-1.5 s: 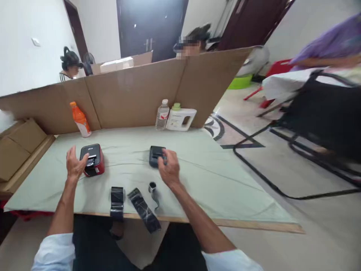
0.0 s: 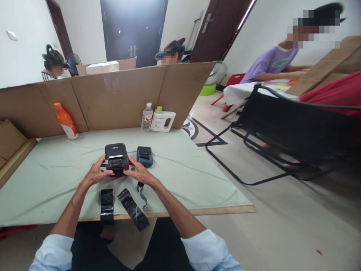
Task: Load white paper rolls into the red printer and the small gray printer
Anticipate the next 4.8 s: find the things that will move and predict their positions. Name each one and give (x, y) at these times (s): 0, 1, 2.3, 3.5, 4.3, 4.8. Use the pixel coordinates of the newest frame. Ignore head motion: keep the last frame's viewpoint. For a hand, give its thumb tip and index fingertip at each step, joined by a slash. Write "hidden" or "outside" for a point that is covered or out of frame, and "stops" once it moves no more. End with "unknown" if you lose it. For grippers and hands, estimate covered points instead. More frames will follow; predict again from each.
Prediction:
white paper roll with long dark strip: hidden (117, 165) (113, 147) (130, 177) (128, 180) (125, 178)
left hand: (112, 172)/(109, 154) (108, 169)/(109, 162) (115, 153)/(111, 154) (134, 179)/(133, 174) (130, 173)/(129, 171) (125, 195)/(127, 187)
right hand: (124, 172)/(121, 157) (123, 170)/(121, 156) (118, 144)/(111, 144) (151, 176)/(151, 178) (153, 177)/(154, 185) (155, 179)/(155, 185)

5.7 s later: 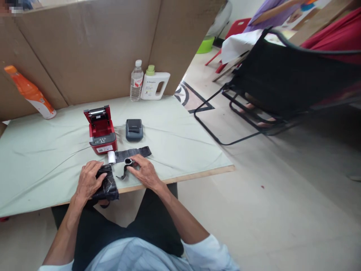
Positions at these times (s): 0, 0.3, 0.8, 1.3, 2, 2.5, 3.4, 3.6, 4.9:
paper roll with glossy black strip: (100, 183) (95, 181) (92, 182) (93, 181) (89, 173) (96, 142) (98, 139) (98, 141) (101, 145)
left hand: (104, 172)/(105, 164) (98, 174)/(97, 166) (85, 180)/(91, 171) (84, 179)/(93, 169) (84, 169)/(91, 161) (89, 137)/(96, 131) (92, 134)/(99, 128) (91, 134)/(97, 129) (93, 149)/(94, 137)
right hand: (129, 166)/(127, 161) (127, 168)/(125, 163) (131, 168)/(126, 161) (131, 167)/(126, 161) (105, 171)/(106, 154) (99, 148)/(95, 141) (103, 141)/(100, 140) (104, 142)/(101, 141) (106, 156)/(101, 144)

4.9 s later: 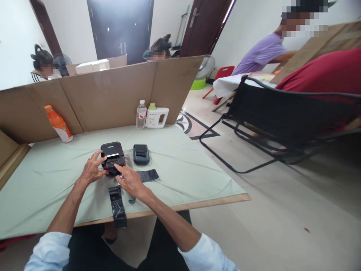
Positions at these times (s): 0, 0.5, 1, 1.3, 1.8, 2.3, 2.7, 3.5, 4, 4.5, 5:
red printer with black lid: (113, 157) (112, 156) (112, 157) (112, 157) (112, 156) (106, 159) (77, 166) stops
small gray printer: (141, 154) (141, 154) (141, 154) (141, 154) (141, 154) (141, 154) (141, 154) (141, 154) (143, 153) (142, 152) (114, 158)
left hand: (106, 169)/(108, 159) (107, 171)/(108, 157) (107, 170)/(107, 155) (108, 171)/(107, 155) (110, 172)/(107, 154) (105, 173)/(99, 153) (77, 179)/(69, 161) (103, 194)/(105, 183) (103, 187)/(108, 179) unknown
right hand: (118, 177)/(114, 165) (118, 166)/(119, 153) (117, 164)/(119, 153) (118, 166)/(120, 152) (117, 166)/(120, 155) (109, 170)/(112, 160) (77, 178)/(83, 164) (131, 181)/(130, 178) (146, 160)/(147, 153) (142, 155)/(142, 153) (115, 163)/(117, 162)

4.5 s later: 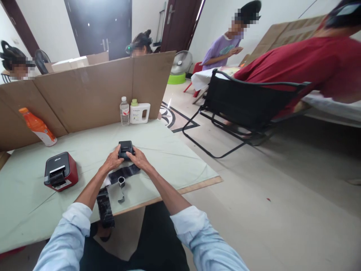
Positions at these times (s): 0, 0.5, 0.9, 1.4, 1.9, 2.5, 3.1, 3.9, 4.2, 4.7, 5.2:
small gray printer: (126, 150) (98, 159) (99, 163) stops
right hand: (126, 152)/(127, 151) (100, 164)/(103, 162) (115, 172)/(116, 176) (111, 184)/(110, 188) (110, 168)/(107, 165) (106, 171)/(104, 162) stops

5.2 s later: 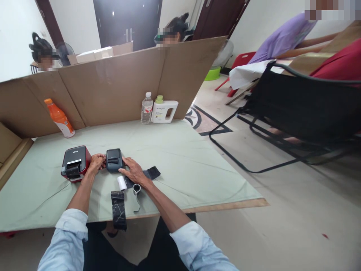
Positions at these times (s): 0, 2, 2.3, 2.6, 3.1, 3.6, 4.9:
small white paper roll with gray tail: hidden (114, 154) (114, 154) (114, 154) (115, 155) (114, 156) (143, 160)
left hand: (107, 158)/(106, 158) (111, 145)/(110, 144) (109, 139)/(110, 143) (108, 150)/(108, 145) (113, 161)/(116, 159) (114, 160)/(115, 155) (140, 165)/(138, 168)
right hand: (119, 169)/(119, 158) (119, 168)/(119, 158) (120, 164)/(119, 155) (119, 160)/(117, 152) (118, 161)/(116, 158) (116, 156)/(114, 157) (145, 156)/(145, 159)

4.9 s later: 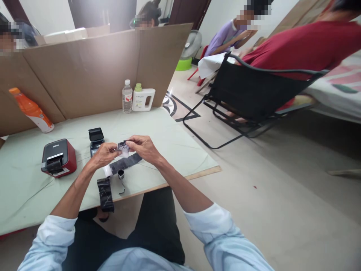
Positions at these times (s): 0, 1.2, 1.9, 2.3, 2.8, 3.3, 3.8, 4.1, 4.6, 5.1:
paper roll with glossy black strip: (104, 187) (104, 187) (104, 187) (104, 187) (105, 187) (100, 184) (99, 177) (98, 173) (96, 160) (96, 151)
small white paper roll with gray tail: (123, 147) (134, 172) (128, 169) (128, 169) (127, 170) (127, 170) (127, 170) (127, 170) (127, 170) hidden
left hand: (121, 153)/(120, 156) (127, 172)/(136, 172) (112, 176)/(112, 163) (106, 173)/(111, 163) (101, 186)/(103, 181) (96, 186)/(100, 180) (95, 179)/(95, 171) (95, 174)/(94, 167) (92, 159)/(94, 152) (94, 147)/(97, 143)
right hand: (125, 143)/(125, 146) (136, 179)/(133, 180) (131, 180)/(129, 169) (131, 180)/(129, 169) (130, 181)/(129, 170) (129, 176)/(128, 166) (104, 192)/(104, 195) (105, 192)/(104, 189) (103, 177)/(96, 175) (100, 159)/(95, 158)

